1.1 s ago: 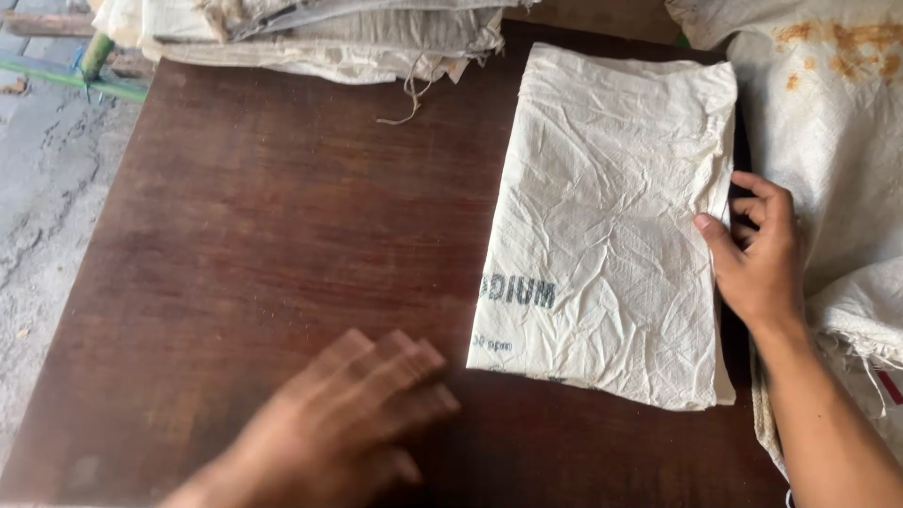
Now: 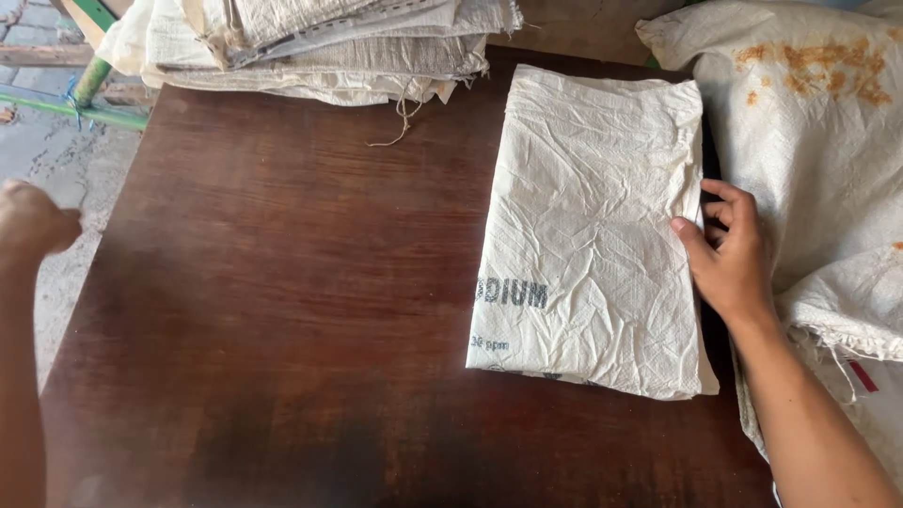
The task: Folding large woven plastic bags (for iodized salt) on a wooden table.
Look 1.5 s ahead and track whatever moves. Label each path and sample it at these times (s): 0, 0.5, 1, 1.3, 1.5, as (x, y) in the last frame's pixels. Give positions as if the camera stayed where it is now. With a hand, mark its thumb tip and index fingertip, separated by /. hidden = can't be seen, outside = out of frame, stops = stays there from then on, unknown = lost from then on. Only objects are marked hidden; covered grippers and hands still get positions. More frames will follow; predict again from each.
left hand: (98, 194)/(53, 190) (463, 205)/(473, 154) (92, 179)/(67, 180) unknown

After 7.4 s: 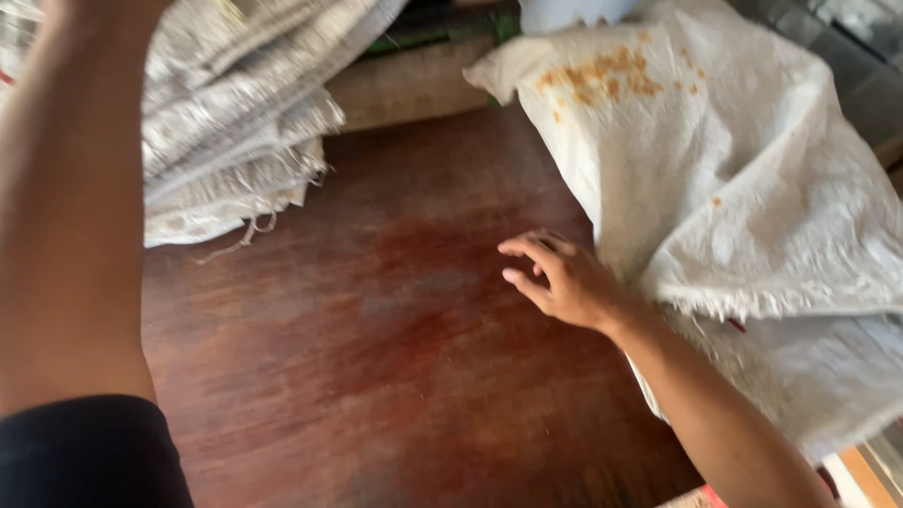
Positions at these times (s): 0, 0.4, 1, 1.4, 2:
large white woven sack with orange stains: (720, 205) (720, 205) (694, 209) (693, 203) (695, 191)
right hand: (508, 276)/(506, 249) (677, 372)/(672, 332) (724, 268)/(718, 256) (708, 253)/(711, 239) (745, 290)/(756, 259)

